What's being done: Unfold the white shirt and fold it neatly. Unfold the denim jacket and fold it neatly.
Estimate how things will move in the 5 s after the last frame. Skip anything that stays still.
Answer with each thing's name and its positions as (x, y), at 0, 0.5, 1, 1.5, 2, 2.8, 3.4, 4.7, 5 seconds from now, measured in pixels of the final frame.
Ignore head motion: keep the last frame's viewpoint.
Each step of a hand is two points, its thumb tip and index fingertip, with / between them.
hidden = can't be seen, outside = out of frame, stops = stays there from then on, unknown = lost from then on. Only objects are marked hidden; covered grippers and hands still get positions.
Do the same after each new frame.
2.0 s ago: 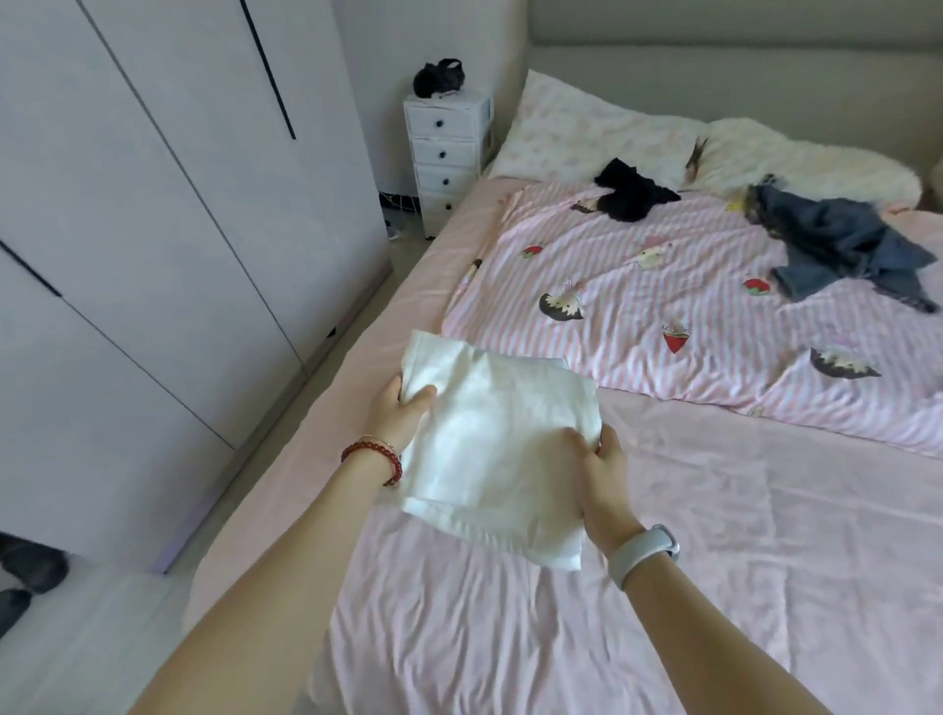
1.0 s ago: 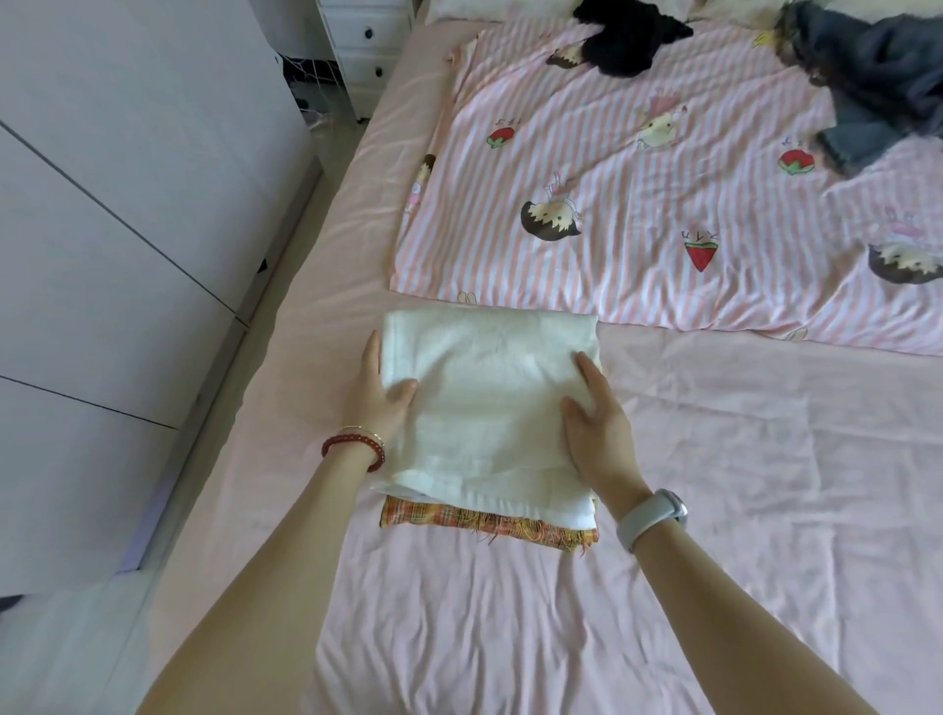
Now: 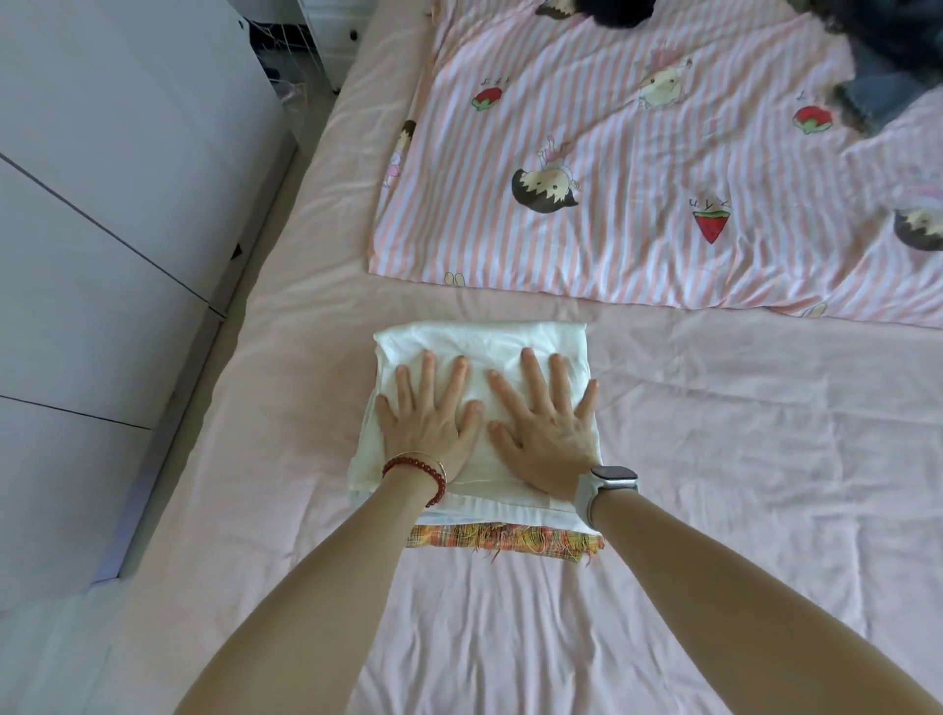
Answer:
blue denim jacket: (887, 47) (887, 47) (887, 47) (887, 47) (887, 47) (887, 47) (887, 47) outside outside
left hand: (474, 399)/(459, 352) (526, 571)/(502, 495) outside unknown
right hand: (494, 414)/(495, 363) (705, 611)/(683, 544) outside unknown

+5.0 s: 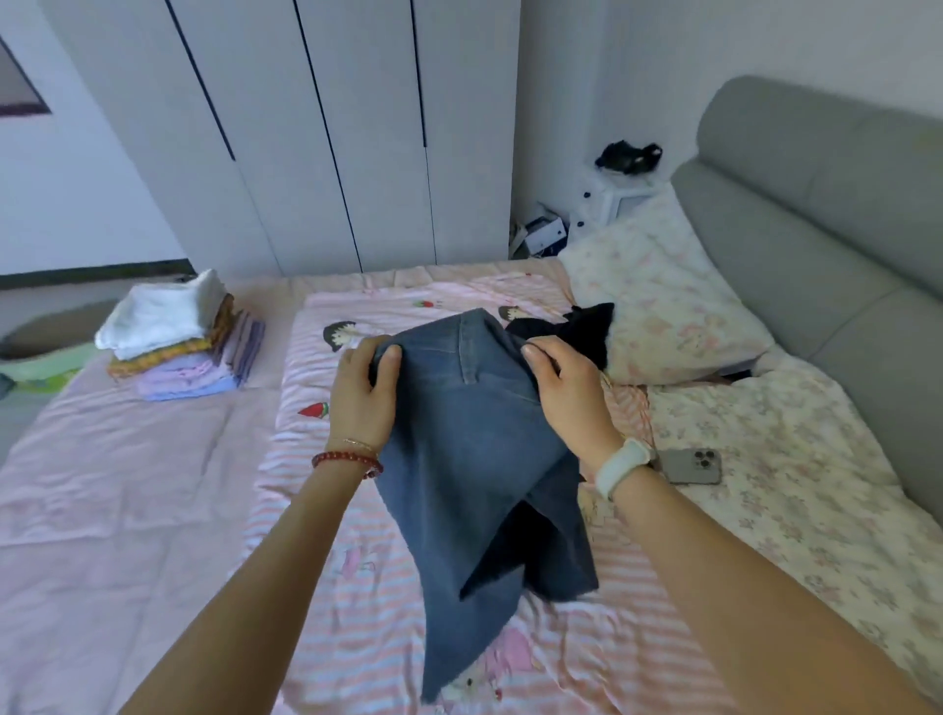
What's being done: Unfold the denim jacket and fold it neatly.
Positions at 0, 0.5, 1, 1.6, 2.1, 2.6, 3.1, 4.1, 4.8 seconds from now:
blue denim jacket: (474, 464) (432, 497) (407, 540) (372, 611) outside (377, 575) (410, 582) (399, 577) (396, 575)
left hand: (393, 346)/(400, 358) (398, 450)/(384, 385) (360, 417)/(369, 421) (229, 539)/(247, 529) unknown
right hand: (529, 347)/(521, 349) (421, 333)/(438, 368) (425, 499)/(423, 467) (475, 537)/(474, 553) (630, 376)/(602, 274) (404, 382)/(411, 360) (438, 648)/(460, 602) (335, 657)/(326, 653) (367, 545)/(369, 547)

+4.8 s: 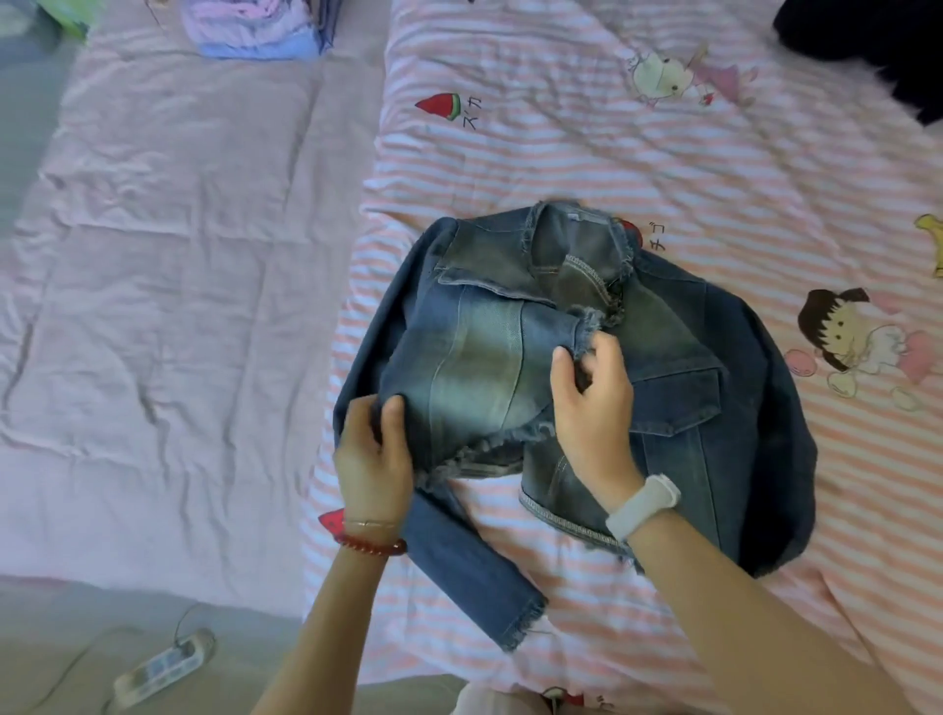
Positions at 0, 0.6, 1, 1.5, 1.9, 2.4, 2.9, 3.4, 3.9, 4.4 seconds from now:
blue denim jacket: (567, 383) (561, 384) (565, 379) (535, 371) (536, 378) (595, 369) (642, 366) (656, 387) (583, 384) (584, 398)
left hand: (391, 395)/(393, 416) (503, 403)/(479, 356) (501, 399)/(483, 371) (558, 370)/(498, 342) (752, 469)/(718, 395) (838, 440)/(823, 382) (877, 441)/(846, 398) (640, 461)/(609, 437) (529, 478)/(548, 464) (583, 466)/(576, 450)
right hand: (558, 347)/(567, 354) (601, 432)/(622, 386) (689, 358)/(694, 381) (737, 393)/(790, 373) (851, 472)/(845, 487) outside outside (765, 496)/(748, 497) (754, 475)/(752, 477) (676, 519)/(700, 468)

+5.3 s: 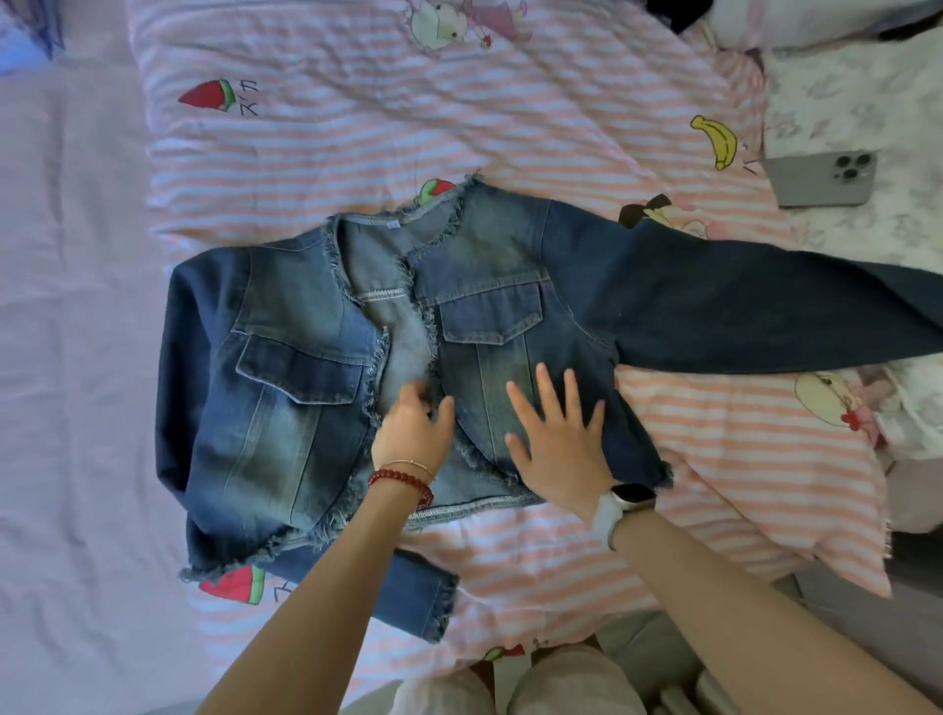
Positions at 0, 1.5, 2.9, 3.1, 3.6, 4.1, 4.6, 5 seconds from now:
blue denim jacket: (427, 361) (403, 357) (404, 373) (402, 375) (409, 379) (382, 391) (382, 375) (451, 364)
left hand: (447, 392)/(425, 386) (296, 442)/(256, 416) (201, 493)/(187, 510) (180, 475)/(174, 506) (157, 485)/(157, 495) outside outside (386, 297)/(349, 260)
right hand: (509, 432)/(512, 384) (398, 415)/(426, 395) (316, 472)/(316, 447) (320, 590)/(327, 557) (345, 586)/(368, 538) (146, 700)/(157, 694) (388, 225)/(412, 277) (690, 212)/(680, 233)

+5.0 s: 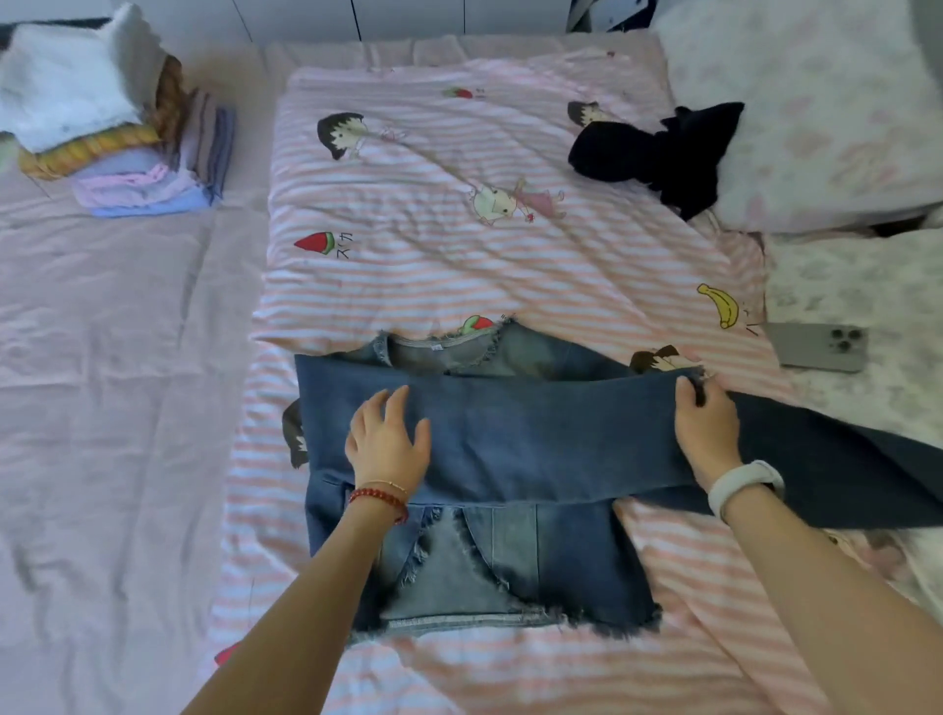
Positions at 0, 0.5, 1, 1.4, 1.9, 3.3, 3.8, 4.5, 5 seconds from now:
blue denim jacket: (471, 472) (472, 478) (466, 472) (470, 461) (470, 461) (472, 478) (467, 478) (460, 478) (376, 477)
left hand: (423, 416)/(399, 382) (433, 478)/(404, 424) (416, 483)/(400, 455) (503, 462)/(487, 427) (766, 516)/(750, 470) (217, 436)/(235, 458) (404, 398)/(409, 372) (467, 493)/(463, 455) (289, 486)/(325, 491)
right hand: (679, 375)/(674, 388) (716, 405)/(703, 413) (540, 361)/(541, 395) (624, 465)/(618, 444) (933, 506)/outside (452, 445)/(454, 411) (508, 423)/(499, 418) (550, 432)/(551, 413) (368, 470)/(365, 448)

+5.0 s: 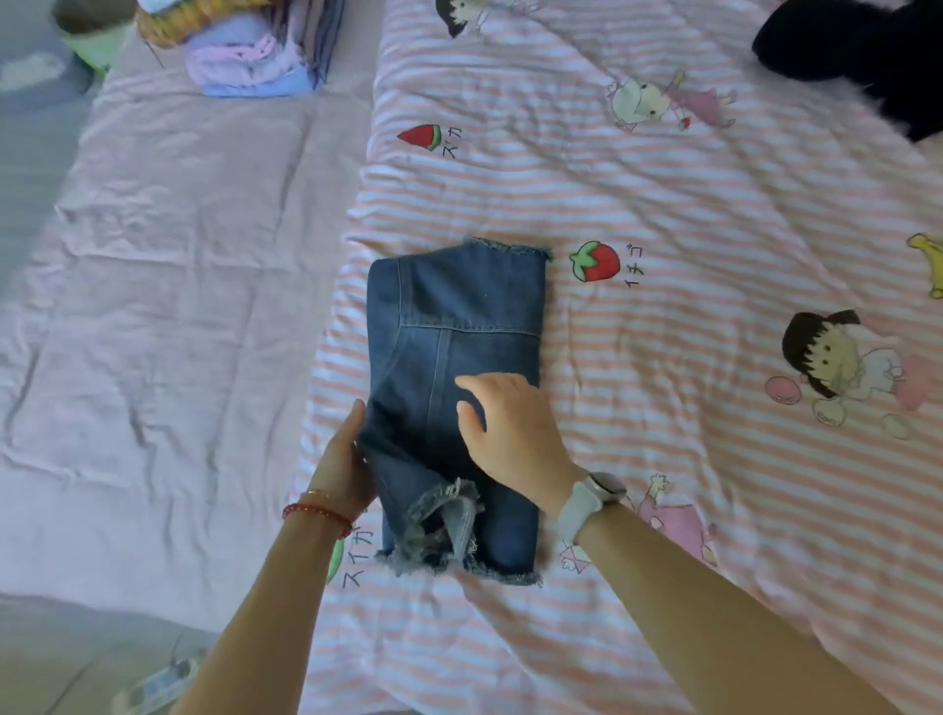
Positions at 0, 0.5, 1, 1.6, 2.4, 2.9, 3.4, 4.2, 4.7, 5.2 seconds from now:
blue denim jacket: (454, 405) (456, 409) (459, 406) (490, 423) (491, 420) (479, 425) (469, 417) (459, 474) (457, 515) (463, 496)
left hand: (372, 398)/(406, 410) (365, 482)/(369, 482) (404, 351)/(408, 357) (422, 410)/(406, 383) (445, 308)/(442, 336) (520, 407)/(504, 368) (482, 445)/(485, 402) (458, 388)/(444, 366) (419, 603)/(431, 569) (463, 553)/(457, 464)
right hand: (460, 397)/(456, 372) (526, 477)/(537, 454) (514, 372)/(523, 380) (499, 370)/(502, 330) (551, 337)/(571, 321) (541, 276)/(542, 277) (527, 296)/(538, 305) (539, 413)/(533, 409) (502, 521)/(490, 485) (487, 494)/(485, 444)

